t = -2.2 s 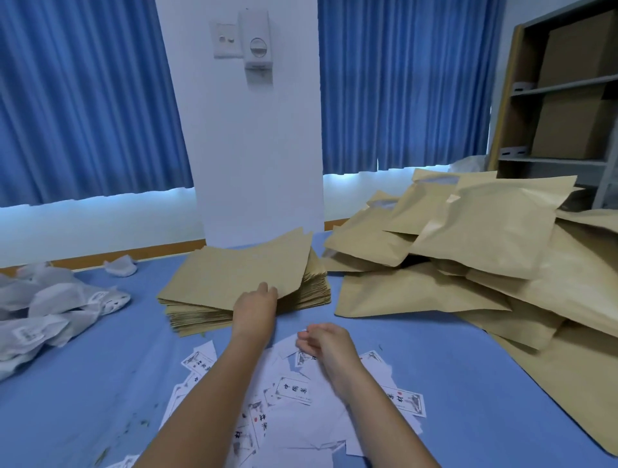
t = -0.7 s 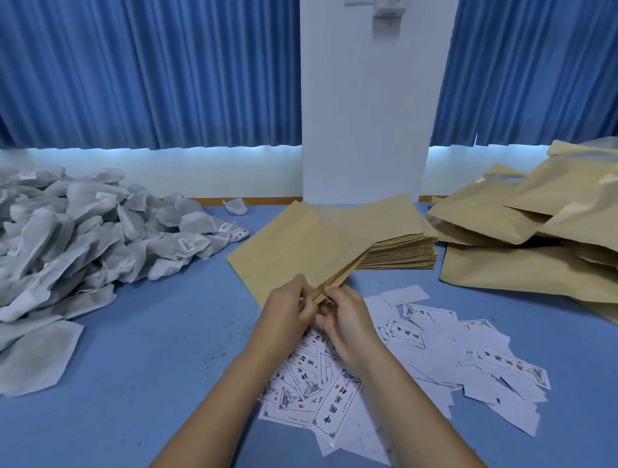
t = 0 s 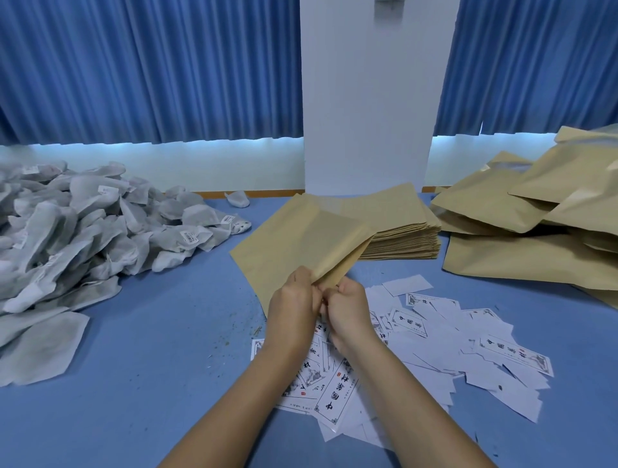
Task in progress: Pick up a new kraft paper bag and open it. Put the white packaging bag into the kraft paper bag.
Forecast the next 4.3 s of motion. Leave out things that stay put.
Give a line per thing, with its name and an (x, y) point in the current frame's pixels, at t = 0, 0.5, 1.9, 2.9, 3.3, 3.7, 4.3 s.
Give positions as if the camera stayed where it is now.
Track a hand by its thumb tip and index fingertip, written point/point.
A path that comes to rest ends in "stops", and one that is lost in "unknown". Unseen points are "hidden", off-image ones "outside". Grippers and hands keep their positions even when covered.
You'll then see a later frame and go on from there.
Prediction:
kraft paper bag: (299, 246) (286, 259) (283, 227) (291, 230) (292, 232) (313, 222) (295, 228)
handful of white sachets: hidden hidden (153, 250) (219, 303) (220, 302) (237, 297) (248, 234)
left hand: (303, 285)/(308, 288) (309, 299)/(325, 265) (183, 258)/(158, 227) (221, 276)/(209, 242) (216, 266)/(211, 248) (235, 311)/(239, 285) (260, 228)/(258, 219)
right hand: (324, 299)/(315, 289) (324, 293)/(321, 296) (294, 257)/(287, 255) (298, 263)/(293, 258) (290, 271)/(281, 262) (303, 262)/(288, 261) (280, 271)/(274, 271)

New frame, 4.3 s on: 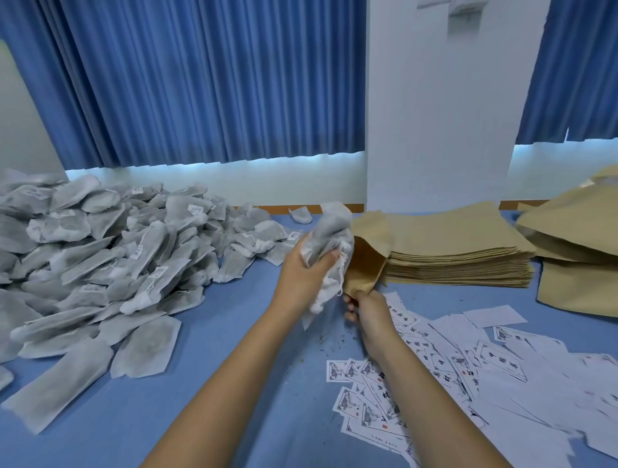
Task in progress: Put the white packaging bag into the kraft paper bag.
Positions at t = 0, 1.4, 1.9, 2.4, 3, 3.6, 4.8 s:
kraft paper bag: (369, 249) (285, 265) (277, 271) (292, 278) (315, 264) (297, 266) (306, 279)
handful of white sachets: (328, 256) (302, 314) (296, 303) (290, 292) hidden hidden hidden
white sachet: (147, 346) (147, 346) (147, 346) (156, 328) (334, 296) hidden (302, 303)
left hand: (340, 250)/(339, 241) (312, 294)/(304, 320) (312, 302)/(313, 302) (188, 334)/(175, 327) (327, 318)/(345, 289) (327, 280)/(323, 282) (273, 286)/(280, 286)
right hand: (352, 292)/(347, 292) (326, 297)/(317, 264) (329, 308)/(319, 305) (340, 305)/(331, 284) (348, 291)/(341, 280) (342, 305)/(328, 297) (347, 304)/(351, 310)

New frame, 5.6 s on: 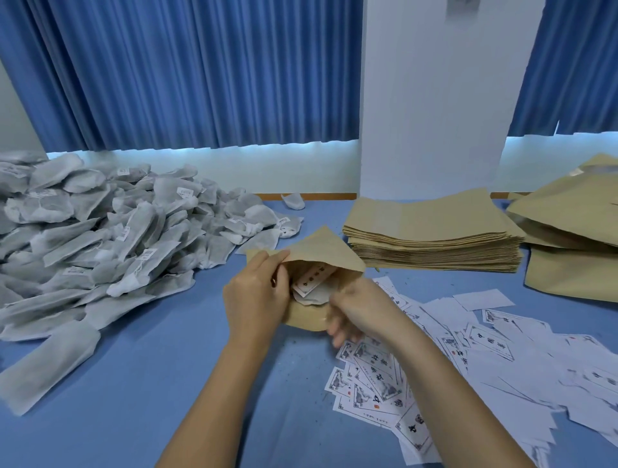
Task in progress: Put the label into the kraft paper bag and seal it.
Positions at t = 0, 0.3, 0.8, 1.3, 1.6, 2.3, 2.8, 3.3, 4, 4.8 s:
kraft paper bag: (311, 262) (316, 263) (326, 268) (312, 265) (311, 265) (315, 272) (331, 266) (347, 265) stops
left hand: (277, 265)/(287, 251) (295, 282)/(318, 260) (375, 311)/(384, 331) (302, 297)/(303, 293) (298, 292)/(298, 292) (309, 295)/(315, 299) (324, 299)/(320, 296) (336, 309)/(336, 317) (331, 301)/(332, 313) (325, 305)/(324, 317)
right hand: (334, 298)/(328, 316) (329, 297)/(321, 296) (367, 280)/(357, 280) (356, 285)/(353, 290) (344, 298)/(347, 304) (328, 298)/(336, 294) (344, 288)/(351, 283) (362, 281)/(364, 277) (354, 286)/(363, 281) (395, 276)/(403, 281)

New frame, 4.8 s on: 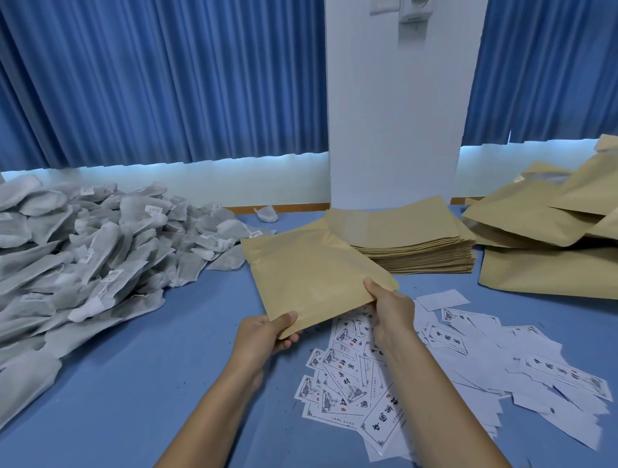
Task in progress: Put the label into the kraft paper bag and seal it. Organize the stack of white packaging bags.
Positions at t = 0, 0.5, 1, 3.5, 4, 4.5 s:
kraft paper bag: (311, 275) (325, 238) (606, 211) hidden hidden hidden
armful of white sachets: hidden hidden hidden (153, 273) (210, 285) (184, 274)
left hand: (294, 315)/(294, 327) (298, 273)/(292, 247) (566, 245)/(550, 229) (120, 265)/(119, 261) (184, 285)/(178, 281) (119, 232)/(109, 221)
right hand: (360, 283)/(367, 287) (406, 280)/(401, 267) outside (190, 251)/(181, 250) (255, 254)/(254, 255) (226, 244)/(229, 231)

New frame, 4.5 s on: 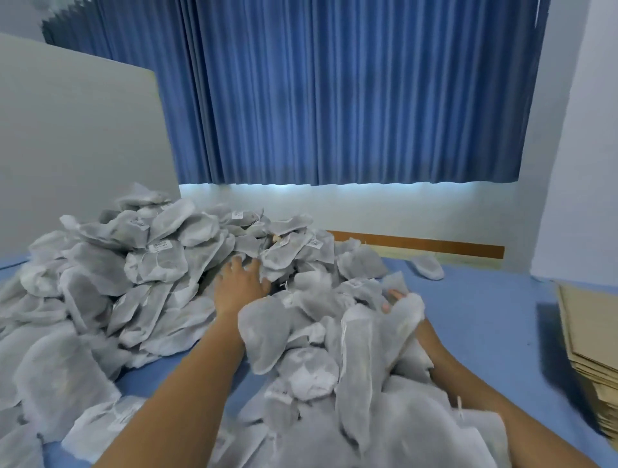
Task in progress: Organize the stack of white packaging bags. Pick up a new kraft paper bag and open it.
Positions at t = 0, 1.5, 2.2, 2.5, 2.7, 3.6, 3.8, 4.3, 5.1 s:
kraft paper bag: (594, 328) outside outside (609, 277) outside outside outside outside (582, 394)
armful of white sachets: (338, 362) (339, 410) stops
left hand: (263, 275)/(255, 258) outside outside outside outside outside outside outside outside
right hand: (387, 313)/(389, 291) outside outside outside outside unknown

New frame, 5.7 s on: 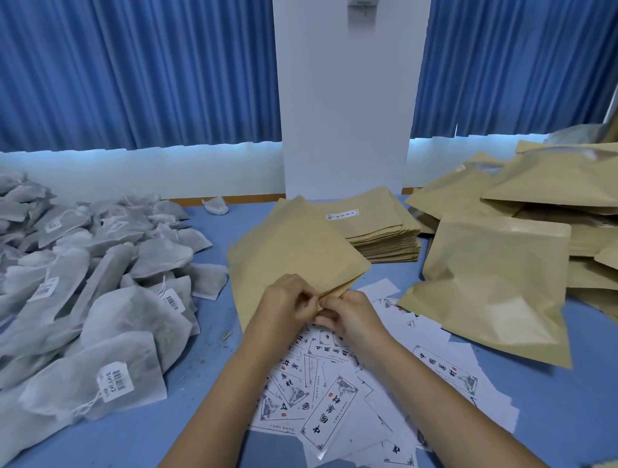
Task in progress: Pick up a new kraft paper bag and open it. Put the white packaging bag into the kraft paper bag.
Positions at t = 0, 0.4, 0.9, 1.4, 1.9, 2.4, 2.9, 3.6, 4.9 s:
kraft paper bag: (292, 256) (297, 249) (289, 237) (320, 255) (332, 243) (333, 236) (284, 238) (288, 254) (350, 235)
handful of tagged white sachets: (92, 378) (92, 378) (92, 378) (141, 369) (304, 357) (315, 307) hidden hidden (336, 243)
small bunch of white sachets: hidden hidden hidden (146, 328) (146, 328) (146, 328) (146, 328) (146, 328) (262, 270)
left hand: (312, 301)/(315, 297) (297, 276)/(293, 280) (278, 268)/(281, 269) (220, 341)/(202, 314) (329, 327)/(325, 322) (332, 273)/(329, 273) (285, 277)/(283, 289) (294, 276)/(290, 275) (262, 239)/(254, 250)
right hand: (317, 302)/(308, 301) (317, 292)/(308, 299) (353, 293)/(333, 279) (346, 297)/(339, 286) (340, 289)/(333, 289) (336, 294)/(337, 279) (308, 311)/(296, 270) (316, 305)/(302, 299) (354, 270)/(345, 276)

